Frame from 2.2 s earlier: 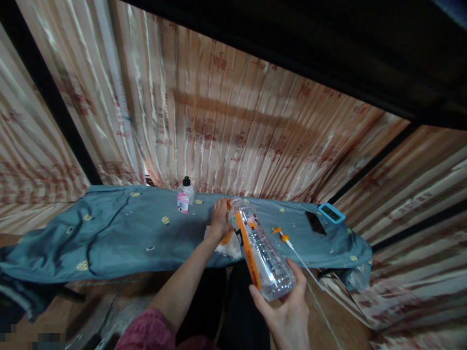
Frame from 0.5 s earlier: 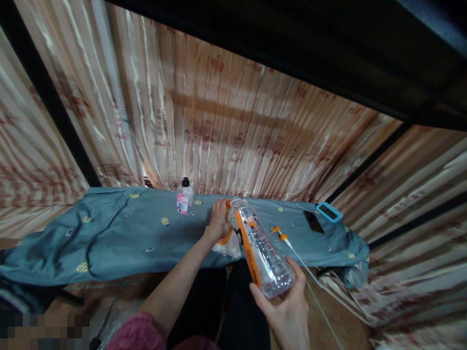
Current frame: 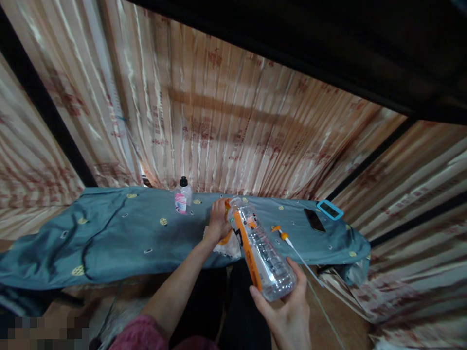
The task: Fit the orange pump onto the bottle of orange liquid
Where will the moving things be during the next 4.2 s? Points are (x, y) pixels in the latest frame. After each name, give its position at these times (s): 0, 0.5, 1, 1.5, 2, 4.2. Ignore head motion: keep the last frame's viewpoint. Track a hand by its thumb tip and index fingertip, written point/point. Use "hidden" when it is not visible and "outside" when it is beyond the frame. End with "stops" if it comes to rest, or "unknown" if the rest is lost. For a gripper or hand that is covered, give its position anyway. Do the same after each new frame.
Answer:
left hand: (235, 215)/(231, 203) (235, 213)/(231, 204) (234, 213)/(231, 203) (235, 215)/(231, 203) (235, 227)/(232, 203) (233, 210)/(230, 203)

